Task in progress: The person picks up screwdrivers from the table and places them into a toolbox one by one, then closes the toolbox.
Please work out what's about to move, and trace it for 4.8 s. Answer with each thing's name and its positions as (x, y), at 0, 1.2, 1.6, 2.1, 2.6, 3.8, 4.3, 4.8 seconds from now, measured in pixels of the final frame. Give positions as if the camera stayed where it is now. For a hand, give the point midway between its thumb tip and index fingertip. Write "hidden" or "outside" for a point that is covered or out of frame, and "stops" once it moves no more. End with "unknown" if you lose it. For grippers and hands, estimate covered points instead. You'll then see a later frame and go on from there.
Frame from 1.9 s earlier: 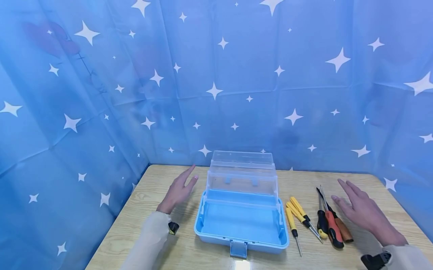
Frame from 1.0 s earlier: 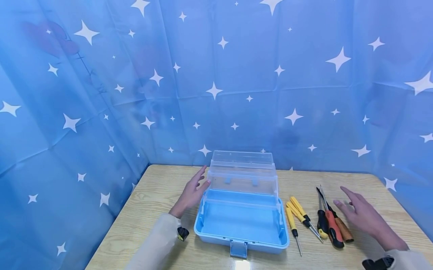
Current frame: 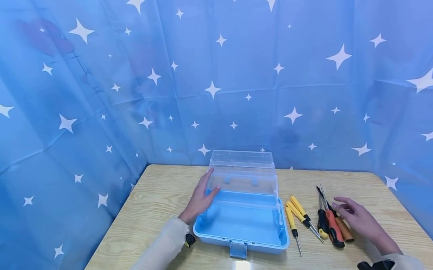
wooden-handled screwdriver with black shaft: (337, 218) (335, 218) (335, 218) (337, 215) (338, 214) (344, 212) (342, 207) (334, 202)
right hand: (340, 202) (335, 205) (337, 205) (340, 202) (342, 201) (346, 199) (342, 194) (334, 191)

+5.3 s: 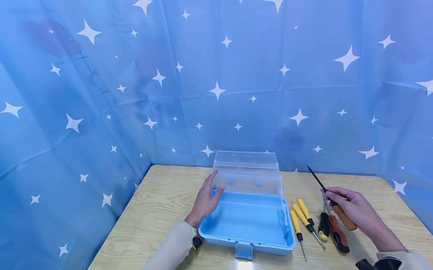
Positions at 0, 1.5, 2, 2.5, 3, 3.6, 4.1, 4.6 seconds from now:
wooden-handled screwdriver with black shaft: (334, 202) (308, 198) (299, 199) (289, 200) (276, 202) (261, 213) (255, 220) (250, 227)
right hand: (331, 192) (304, 188) (295, 189) (286, 192) (274, 197) (257, 211) (252, 218) (250, 227)

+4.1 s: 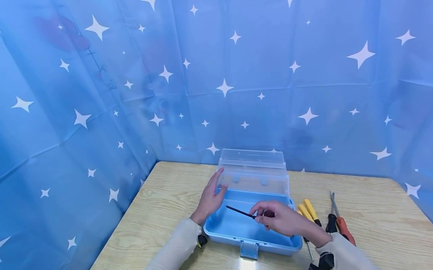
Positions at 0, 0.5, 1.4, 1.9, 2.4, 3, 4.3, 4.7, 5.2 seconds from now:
wooden-handled screwdriver with black shaft: (261, 220) (257, 227) (253, 234) stops
right hand: (258, 218) (256, 227) (252, 233) (252, 231) (253, 232) (252, 231) (249, 226) stops

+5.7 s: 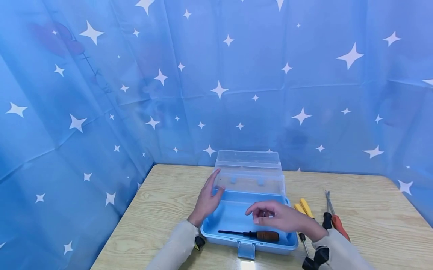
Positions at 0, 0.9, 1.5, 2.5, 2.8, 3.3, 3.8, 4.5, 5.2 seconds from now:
right hand: (257, 217) (275, 210) (290, 202) (314, 196) (323, 196) (336, 199) (341, 202) (340, 208) (340, 212)

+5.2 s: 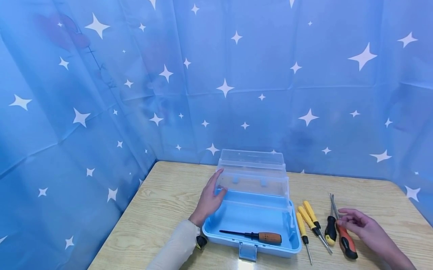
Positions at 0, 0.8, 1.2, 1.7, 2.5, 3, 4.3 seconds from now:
red and black handled screwdriver: (341, 225) (343, 226) (344, 226) (345, 225) (348, 223) (347, 221) (349, 214)
right hand: (345, 216) (343, 218) (345, 217) (348, 215) (349, 213) (349, 214) (351, 207)

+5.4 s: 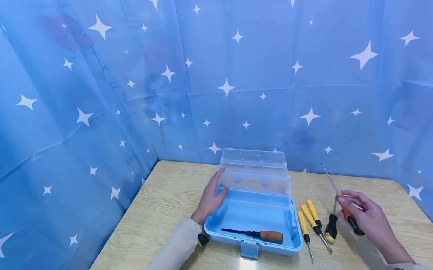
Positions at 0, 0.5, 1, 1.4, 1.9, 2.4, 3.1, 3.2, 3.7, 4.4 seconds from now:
red and black handled screwdriver: (343, 202) (339, 200) (332, 197) (326, 194) (317, 193) (307, 193) (291, 195) (287, 196) (277, 199) (268, 206)
right hand: (344, 197) (341, 194) (334, 192) (328, 190) (320, 188) (309, 190) (293, 193) (290, 194) (280, 198) (270, 205)

